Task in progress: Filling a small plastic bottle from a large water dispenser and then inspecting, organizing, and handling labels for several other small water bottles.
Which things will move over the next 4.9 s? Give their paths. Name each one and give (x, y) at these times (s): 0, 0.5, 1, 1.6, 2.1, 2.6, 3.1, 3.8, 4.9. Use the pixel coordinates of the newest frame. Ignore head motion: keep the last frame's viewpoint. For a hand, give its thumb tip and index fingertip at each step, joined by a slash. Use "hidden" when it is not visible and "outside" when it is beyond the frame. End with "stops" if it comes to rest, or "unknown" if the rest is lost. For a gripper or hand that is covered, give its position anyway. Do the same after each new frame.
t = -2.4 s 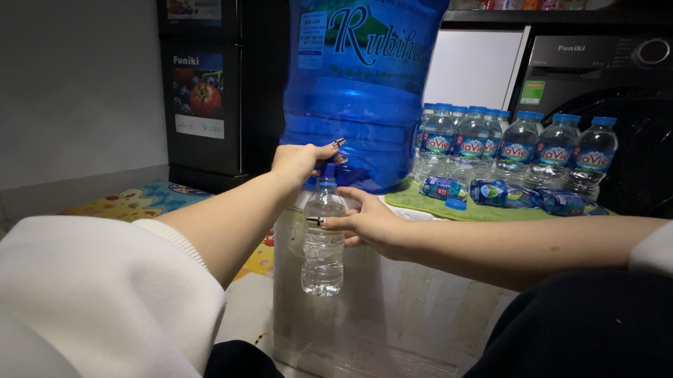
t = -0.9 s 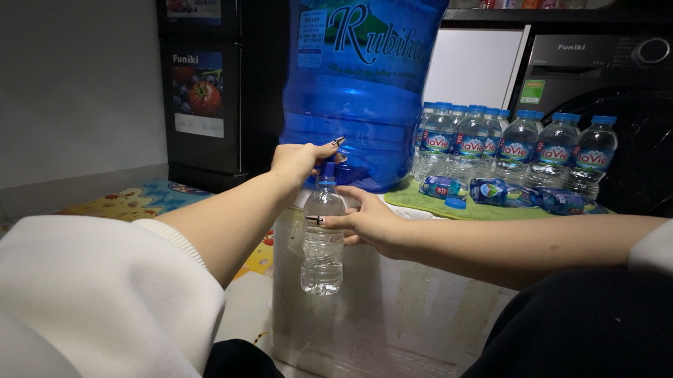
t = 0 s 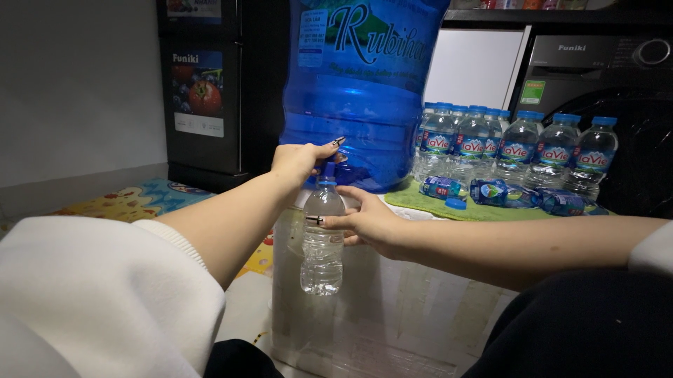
small clear unlabeled plastic bottle: (323, 238) (322, 240) (321, 242) (334, 246) (382, 231) (416, 224) (393, 227) (365, 218) (365, 226)
blue bottle cap: (455, 203) (455, 203) (455, 203) (455, 203) (455, 203) (425, 177) (397, 153) (359, 158) (359, 167)
left hand: (340, 145)/(326, 154) (341, 148)/(324, 155) (328, 140)/(331, 154) (297, 123)/(303, 130) (375, 160)/(382, 155) (409, 199)/(411, 191) (407, 146)/(409, 137) (383, 154)/(374, 151) (384, 170)/(381, 159)
right hand: (321, 224)/(340, 189) (317, 225)/(337, 189) (320, 226)/(336, 197) (327, 233)/(340, 199) (379, 216)/(395, 182) (411, 212)/(434, 176) (391, 216)/(412, 181) (360, 205)/(382, 171) (363, 214)/(379, 184)

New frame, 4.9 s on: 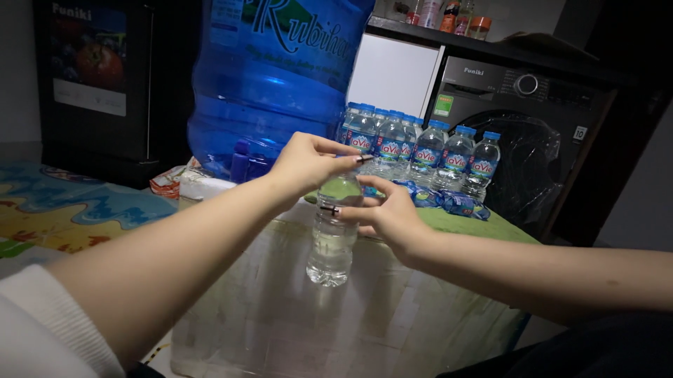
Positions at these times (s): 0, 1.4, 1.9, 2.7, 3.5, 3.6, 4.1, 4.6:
small clear unlabeled plastic bottle: (334, 226) (344, 213) (338, 209) (427, 149) (415, 163) (414, 162) (420, 161) (420, 161)
blue bottle cap: (345, 162) (355, 148) (359, 138) (458, 93) (431, 110) stops
loose blue bottle label: (448, 189) (448, 189) (448, 189) (448, 189) (390, 175) (393, 174) (415, 131) (426, 109)
left hand: (362, 166)/(357, 154) (364, 140)/(351, 149) (356, 125)/(357, 130) (354, 158)/(360, 140) (362, 182)/(356, 157) (358, 177)/(358, 153) (364, 140)/(383, 120) (360, 135)/(373, 110)
right hand: (336, 214)/(350, 181) (340, 194)/(363, 164) (345, 188)/(359, 162) (426, 130)/(461, 122) (410, 148)/(437, 133) (409, 151)/(444, 125) (409, 148)/(423, 113) (402, 151)/(404, 124)

